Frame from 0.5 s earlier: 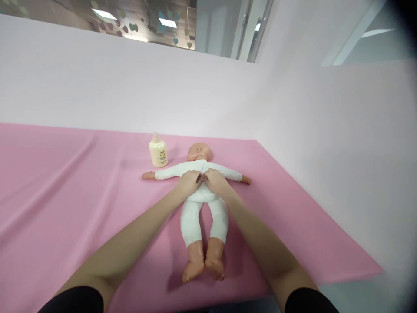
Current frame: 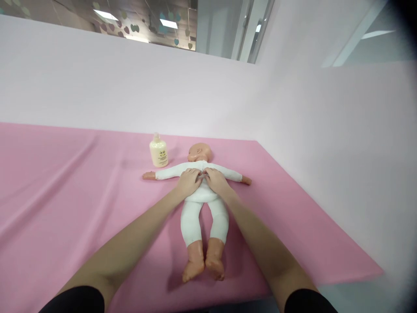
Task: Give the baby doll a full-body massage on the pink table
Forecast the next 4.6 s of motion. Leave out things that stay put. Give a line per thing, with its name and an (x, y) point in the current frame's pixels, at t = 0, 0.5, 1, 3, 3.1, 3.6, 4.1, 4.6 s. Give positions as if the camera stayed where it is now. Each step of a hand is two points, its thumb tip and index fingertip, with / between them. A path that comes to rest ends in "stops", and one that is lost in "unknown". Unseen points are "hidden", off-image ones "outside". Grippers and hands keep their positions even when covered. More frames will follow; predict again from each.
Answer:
left hand: (202, 178)/(202, 176) (202, 178)/(203, 173) (202, 178)/(202, 168) (187, 191)/(191, 191) (187, 190)/(191, 190) (188, 186)/(193, 182) (187, 184)/(193, 183) (188, 178)/(192, 179)
right hand: (206, 176)/(202, 174) (206, 175)/(201, 173) (204, 176)/(202, 166) (216, 185)/(209, 187) (216, 184)/(209, 186) (217, 181)/(210, 180) (217, 180)/(209, 180) (213, 175)/(208, 176)

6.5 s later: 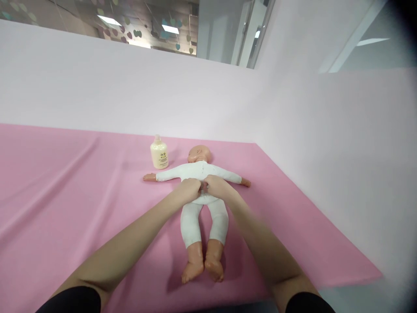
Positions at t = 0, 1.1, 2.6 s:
left hand: (197, 191)/(199, 193) (201, 180)/(200, 183) (197, 168)/(197, 169)
right hand: (206, 187)/(203, 189) (206, 177)/(204, 175) (206, 170)/(205, 167)

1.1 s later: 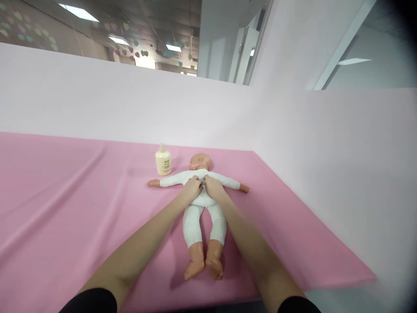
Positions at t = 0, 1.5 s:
left hand: (202, 186)/(201, 188) (198, 174)/(198, 175)

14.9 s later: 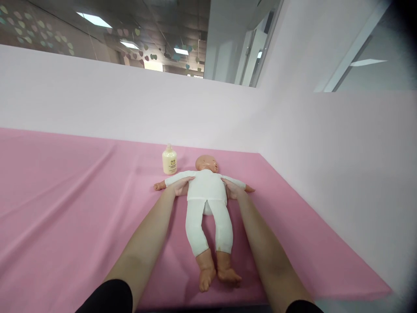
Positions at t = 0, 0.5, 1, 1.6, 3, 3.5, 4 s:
left hand: (199, 177)/(204, 182) (194, 179)/(188, 186) (184, 146)/(180, 138) (210, 163)/(210, 157) (199, 161)/(200, 155) (202, 162)/(203, 156) (201, 163)/(200, 154)
right hand: (220, 175)/(219, 179) (198, 183)/(198, 175) (194, 189)/(193, 181) (204, 179)/(200, 180) (212, 160)/(207, 155) stops

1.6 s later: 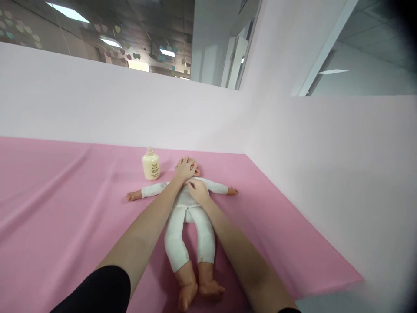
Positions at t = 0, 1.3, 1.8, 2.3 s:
left hand: (195, 166)/(195, 160) (183, 165)/(185, 159) stops
right hand: (188, 184)/(184, 185) (197, 163)/(192, 158) (196, 164)/(189, 160) (198, 163)/(193, 158)

